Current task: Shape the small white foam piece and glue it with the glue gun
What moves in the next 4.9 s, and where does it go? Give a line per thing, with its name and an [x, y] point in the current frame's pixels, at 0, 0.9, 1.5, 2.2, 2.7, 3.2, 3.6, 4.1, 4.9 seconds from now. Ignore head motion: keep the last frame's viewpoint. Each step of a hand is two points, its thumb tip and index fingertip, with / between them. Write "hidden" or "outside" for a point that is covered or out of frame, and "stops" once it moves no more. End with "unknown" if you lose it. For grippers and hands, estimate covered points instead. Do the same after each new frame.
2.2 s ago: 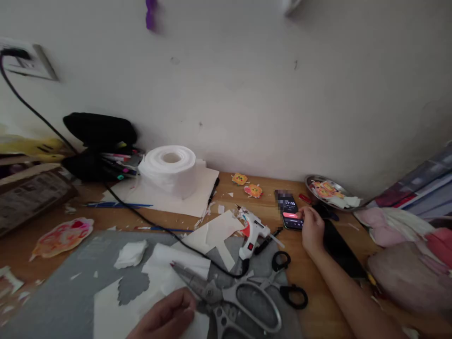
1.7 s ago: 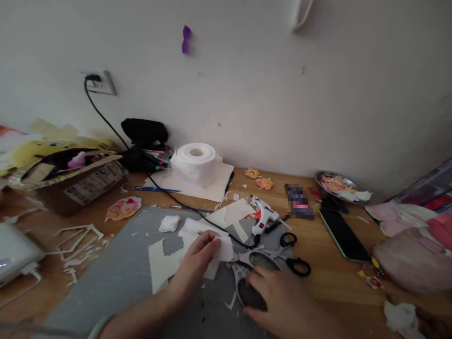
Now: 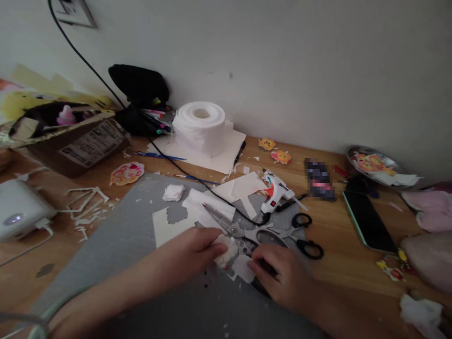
small white layered foam piece: hidden [243, 238] [250, 244] stops
white scalloped paper cutout: [244, 267] [256, 251] [252, 244] stops
right hand: [251, 264]/[252, 269] [267, 243]/[263, 241] [269, 241]/[257, 239] [265, 244]/[256, 239] [259, 248]/[252, 237] [258, 249]/[252, 239] [258, 249]/[252, 239] [255, 257]/[253, 236] [252, 256]/[251, 243]

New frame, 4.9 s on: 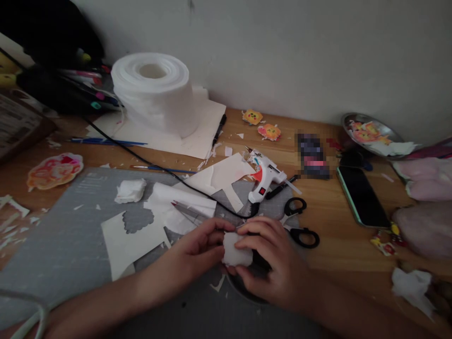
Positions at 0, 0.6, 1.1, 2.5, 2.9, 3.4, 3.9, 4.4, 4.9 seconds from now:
left hand: [235, 249]/[238, 232] [232, 245]/[237, 232] [237, 257]/[236, 233] [236, 250]/[236, 234] [240, 255]/[236, 244] [241, 254]/[234, 243] [237, 251]/[225, 235] [237, 248]/[221, 241] [239, 249]/[227, 233]
right hand: [240, 265]/[237, 250] [240, 265]/[233, 249] [245, 261]/[237, 241] [247, 254]/[239, 243] [247, 255]/[241, 241] [247, 252]/[241, 245] [250, 253]/[242, 253] stops

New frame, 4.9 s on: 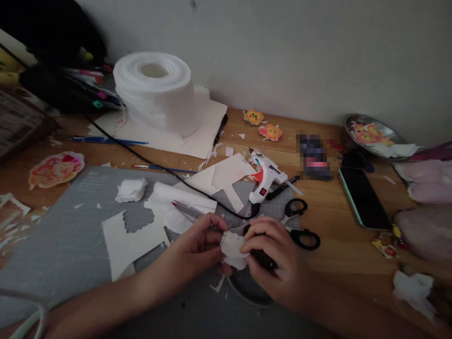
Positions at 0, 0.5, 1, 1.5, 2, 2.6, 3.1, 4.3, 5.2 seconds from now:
small white layered foam piece: [234, 248] [234, 250] [234, 253] [234, 262] [233, 262] [226, 248] [228, 247] [225, 252] [226, 252]
white scalloped paper cutout: [235, 258] [235, 253] [235, 255] [234, 263] [234, 265] [227, 250] [228, 249] [224, 254] [226, 254]
white hot glue gun: [267, 176] [267, 176] [267, 176] [267, 177] [281, 173] [300, 167] [319, 166] [272, 195] [270, 196]
left hand: [239, 250]/[227, 234] [235, 247]/[224, 233] [234, 250]/[220, 242] [232, 259]/[223, 255] [230, 259]/[220, 254] [224, 239]/[207, 240] [226, 238]/[218, 239] [225, 240]/[214, 241] [226, 240]/[216, 242]
right hand: [250, 255]/[243, 254] [252, 250]/[245, 246] [256, 236]/[249, 240] [261, 187]/[268, 202] unknown

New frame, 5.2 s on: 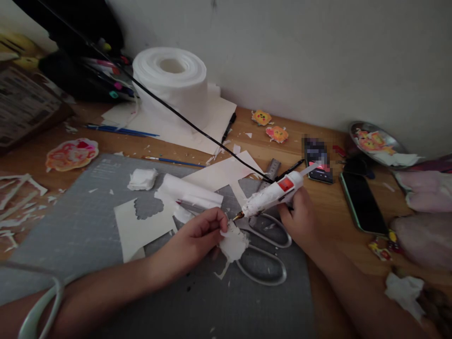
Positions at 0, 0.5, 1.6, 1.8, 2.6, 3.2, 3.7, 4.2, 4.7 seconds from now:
white hot glue gun: [275, 194] [275, 193] [275, 194] [275, 194] [275, 194] [276, 194] [278, 194] [284, 189] [278, 193]
left hand: [234, 231]/[224, 233] [233, 228]/[222, 226] [234, 229]/[227, 223] [234, 229]/[227, 223] [235, 229]/[228, 223] [234, 226]/[228, 221] stops

